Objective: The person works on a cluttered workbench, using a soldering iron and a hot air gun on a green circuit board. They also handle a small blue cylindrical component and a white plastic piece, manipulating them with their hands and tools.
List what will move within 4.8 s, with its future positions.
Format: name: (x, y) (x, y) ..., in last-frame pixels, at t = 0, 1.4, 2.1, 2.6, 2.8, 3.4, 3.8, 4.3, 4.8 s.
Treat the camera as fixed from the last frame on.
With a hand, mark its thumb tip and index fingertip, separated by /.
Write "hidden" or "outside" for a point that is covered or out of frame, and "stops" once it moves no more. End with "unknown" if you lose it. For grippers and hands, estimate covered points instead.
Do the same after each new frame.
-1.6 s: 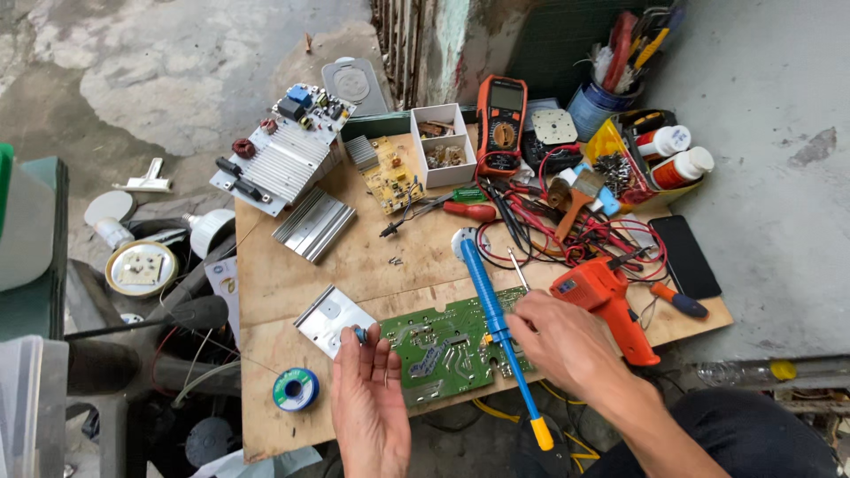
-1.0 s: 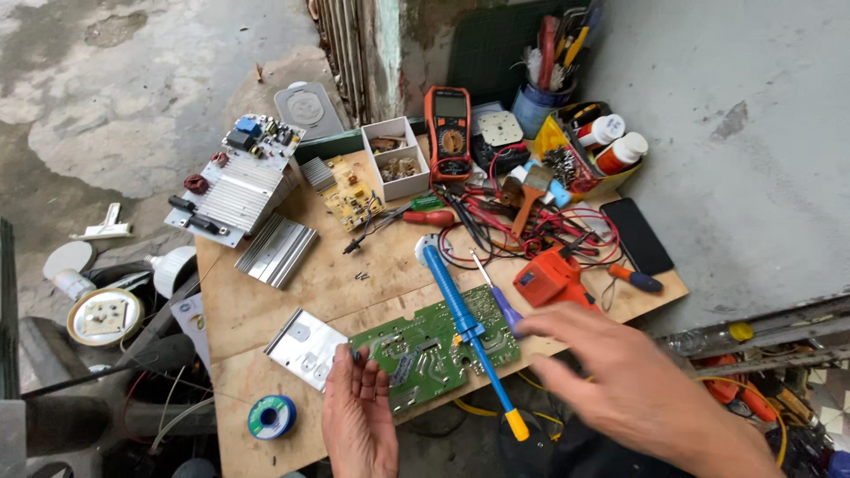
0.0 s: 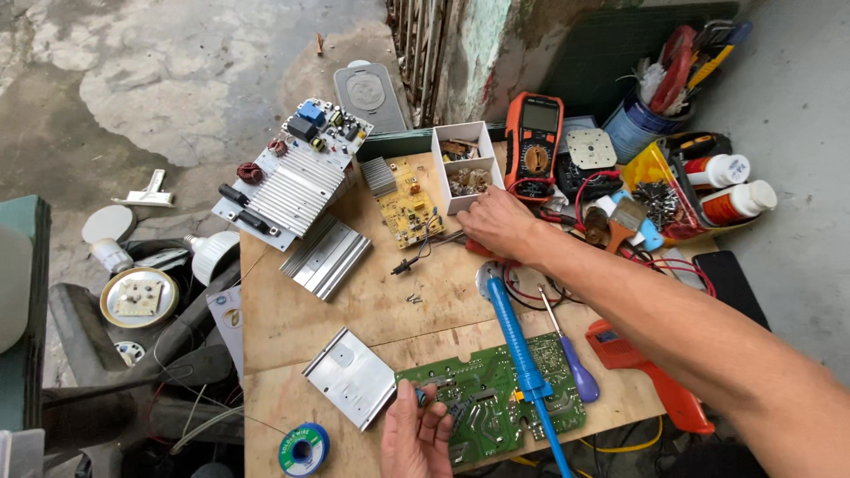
small blue pump nozzle: (420, 394) (408, 388) (384, 405) (385, 400) (387, 403) (409, 418) (418, 418) (427, 383) (428, 324)
metal tweezers: hidden hidden (446, 284) (444, 297) (443, 306) (470, 451) (465, 442) (491, 418) (467, 335)
left hand: (404, 387)/(413, 385) (395, 389)/(398, 377) (371, 407)/(377, 397) (368, 403)/(379, 394) (369, 406)/(388, 393) (395, 418)/(407, 412) (404, 421)/(407, 412) (415, 387)/(423, 363) (419, 316)/(425, 328)
right hand: (471, 222)/(475, 224) (500, 187)/(494, 198) (452, 254)/(440, 261) (441, 248)/(430, 230) (474, 334)/(450, 309) (495, 458)/(501, 461) (480, 444)/(503, 460) (479, 411)/(479, 448) (487, 342)/(483, 337)

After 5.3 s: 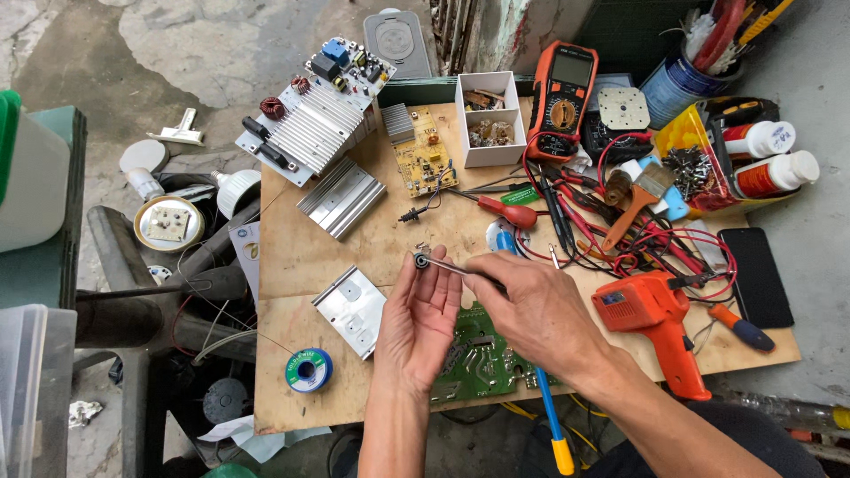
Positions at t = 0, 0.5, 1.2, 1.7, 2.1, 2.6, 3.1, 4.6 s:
small blue pump nozzle: (421, 262) (420, 260) (419, 265) (421, 266) (432, 258) (404, 242) (376, 232) (434, 268)
metal tweezers: (465, 272) (462, 274) (453, 272) (462, 276) (479, 269) (499, 262) (498, 260) (485, 274)
left hand: (413, 259)/(426, 258) (410, 264)/(421, 254) (411, 269)/(422, 257) (410, 269)/(428, 255) (422, 251)/(422, 240) (411, 244)/(400, 222) (381, 235)/(375, 226) (444, 274)/(429, 251)
right hand: (468, 273)/(452, 266) (470, 277)/(460, 278) (468, 281)/(469, 284) (471, 288)/(469, 283) (488, 271)/(475, 275) (507, 273)/(503, 265) (508, 267)/(501, 264) (496, 279)/(486, 279)

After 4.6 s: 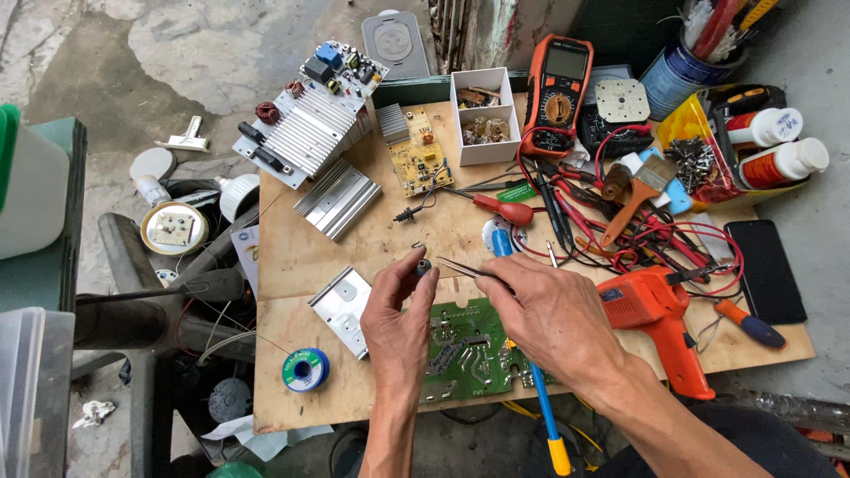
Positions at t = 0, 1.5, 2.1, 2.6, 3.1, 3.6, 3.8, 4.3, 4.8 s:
small blue pump nozzle: (424, 267) hidden (406, 270) (410, 269) (429, 275) stops
metal tweezers: (473, 272) (479, 269) (453, 279) (445, 280) (448, 286) (450, 287) (457, 282) (447, 285) (459, 286)
left hand: (434, 272)/(419, 249) (394, 261)/(391, 263) (400, 271)/(415, 264) (401, 270)/(418, 262) (413, 271)/(429, 263) (423, 278)/(432, 257) (432, 268)/(428, 265) (417, 276)/(438, 250) (421, 267)/(436, 249)
right hand: (484, 276)/(475, 277) (485, 274)/(481, 273) (463, 282)/(460, 292) (457, 289)/(447, 275) (454, 295)/(455, 317) (458, 297)/(458, 310) (463, 291)/(466, 289) (457, 294)/(461, 313) (457, 297)/(460, 292)

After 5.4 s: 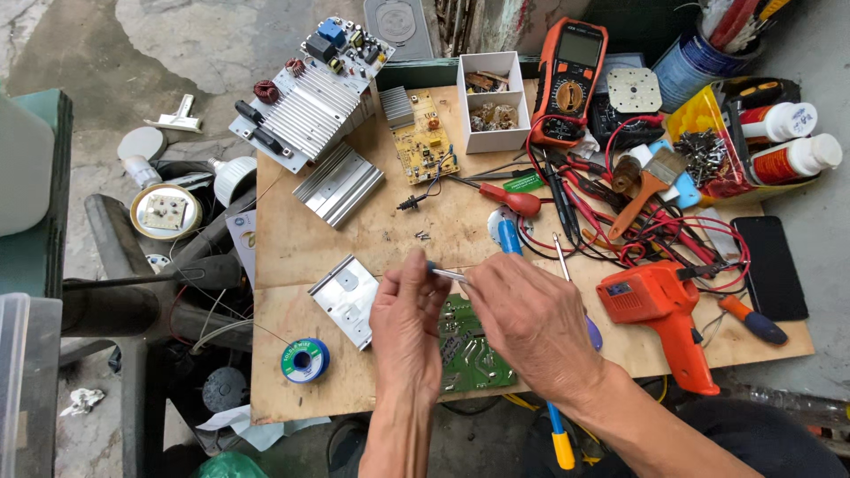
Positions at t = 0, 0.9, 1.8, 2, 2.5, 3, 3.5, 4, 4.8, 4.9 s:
blue desoldering pump with yellow plunger: (510, 240) (510, 240) (510, 240) (510, 240) (510, 240) (510, 240) (510, 240) (510, 240) (519, 318) (532, 321)
small blue pump nozzle: (430, 267) (362, 241) (370, 251) (372, 253) (369, 285) (422, 305) (435, 317) (377, 237) (397, 323) (392, 326)
metal tweezers: (456, 276) (471, 258) (474, 239) (469, 241) (470, 221) (466, 210) stops
left hand: (413, 256)/(414, 269) (370, 250)/(364, 238) (383, 240)/(375, 230) (386, 255)/(373, 252) (360, 297)/(354, 280) (413, 313)/(428, 286) (421, 322)/(432, 295) (391, 235)/(376, 232) (408, 334)/(395, 317) (397, 344)/(387, 319)
right hand: (469, 279)/(482, 294) (478, 279)/(471, 264) (479, 245)/(471, 237) (478, 249)/(463, 238) (510, 247)/(477, 208) (422, 312)/(421, 303) (450, 311)/(442, 305) (511, 272)/(496, 246) (509, 295)/(521, 268) (518, 297)/(535, 274)

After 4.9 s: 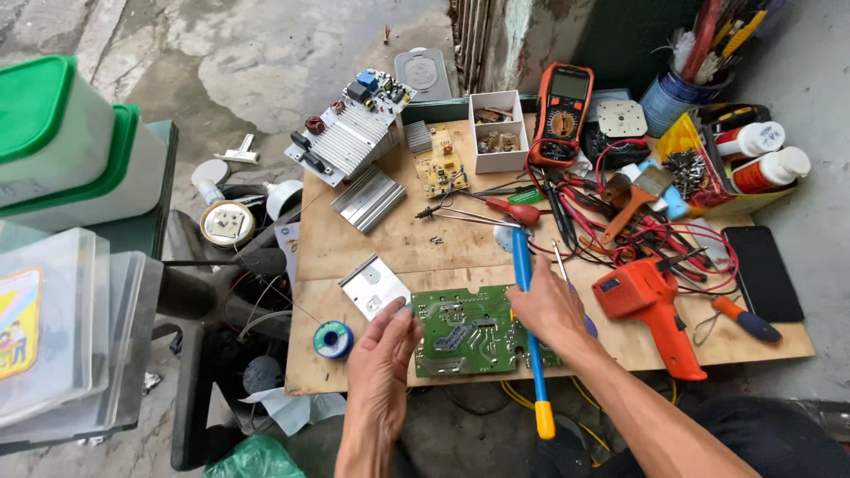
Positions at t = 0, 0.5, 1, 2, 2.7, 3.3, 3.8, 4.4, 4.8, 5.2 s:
blue desoldering pump with yellow plunger: (529, 312) (492, 357) (485, 400) (500, 421) (494, 409) (487, 409) (485, 407) (442, 382) (387, 375) (406, 381)
small blue pump nozzle: (405, 304) (388, 317) (425, 375) (454, 420) (442, 397) (433, 392) (431, 390) hidden hidden hidden
left hand: (408, 315)/(401, 301) (383, 323)/(379, 308) (410, 384)/(429, 353) (445, 430)/(457, 408) (434, 405)/(438, 385) (423, 397)/(429, 382) (425, 393)/(422, 379) (416, 382)/(416, 358) (377, 344)/(397, 357) (435, 375)/(424, 386)
right hand: (515, 289)/(531, 272) (500, 383)/(493, 335) (485, 422)/(480, 389) (496, 423)/(489, 395) (495, 425)/(482, 393) (496, 427)/(477, 392) (499, 423)/(482, 390) (437, 409)/(438, 362) (471, 244)/(465, 243) (493, 227)/(492, 229)

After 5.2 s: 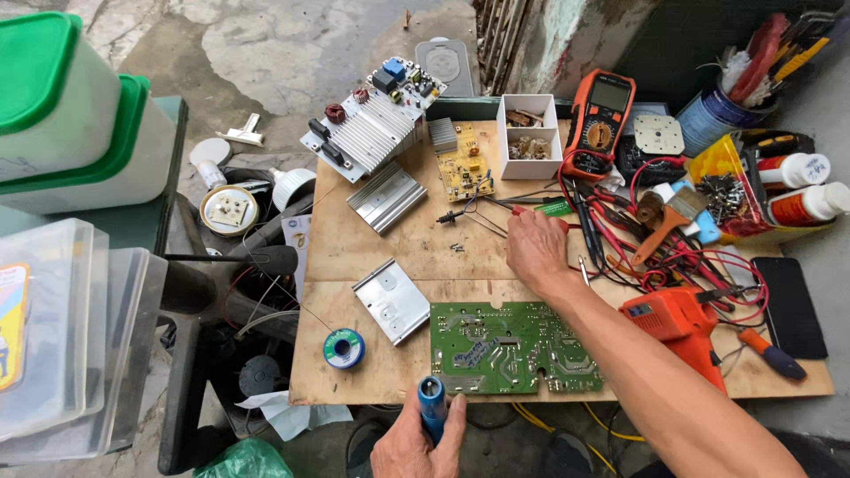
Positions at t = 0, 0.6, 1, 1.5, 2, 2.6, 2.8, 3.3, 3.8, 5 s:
blue desoldering pump with yellow plunger: (433, 409) (450, 438) (452, 440) (456, 437) (462, 431) (476, 435) (474, 444) (470, 445) (477, 455) (483, 447)
metal tweezers: (497, 227) (533, 354) (532, 445) (520, 474) outside outside (520, 463) outside (540, 459) outside
left hand: (460, 400)/(446, 410) (482, 414)/(457, 434) (480, 417)/(466, 433) (483, 417)/(467, 433) (490, 411)/(468, 432) (488, 442)/(480, 435) (484, 436)/(477, 440) (495, 431)/(474, 445) (506, 448)/(486, 460) (498, 466)/(493, 431)
right hand: (519, 238)/(517, 239) (540, 377)/(527, 350) (520, 456)/(507, 446) outside/(483, 458) outside/(480, 472) outside (490, 476)/(491, 476) outside/(489, 474) (501, 471)/(496, 468) outside

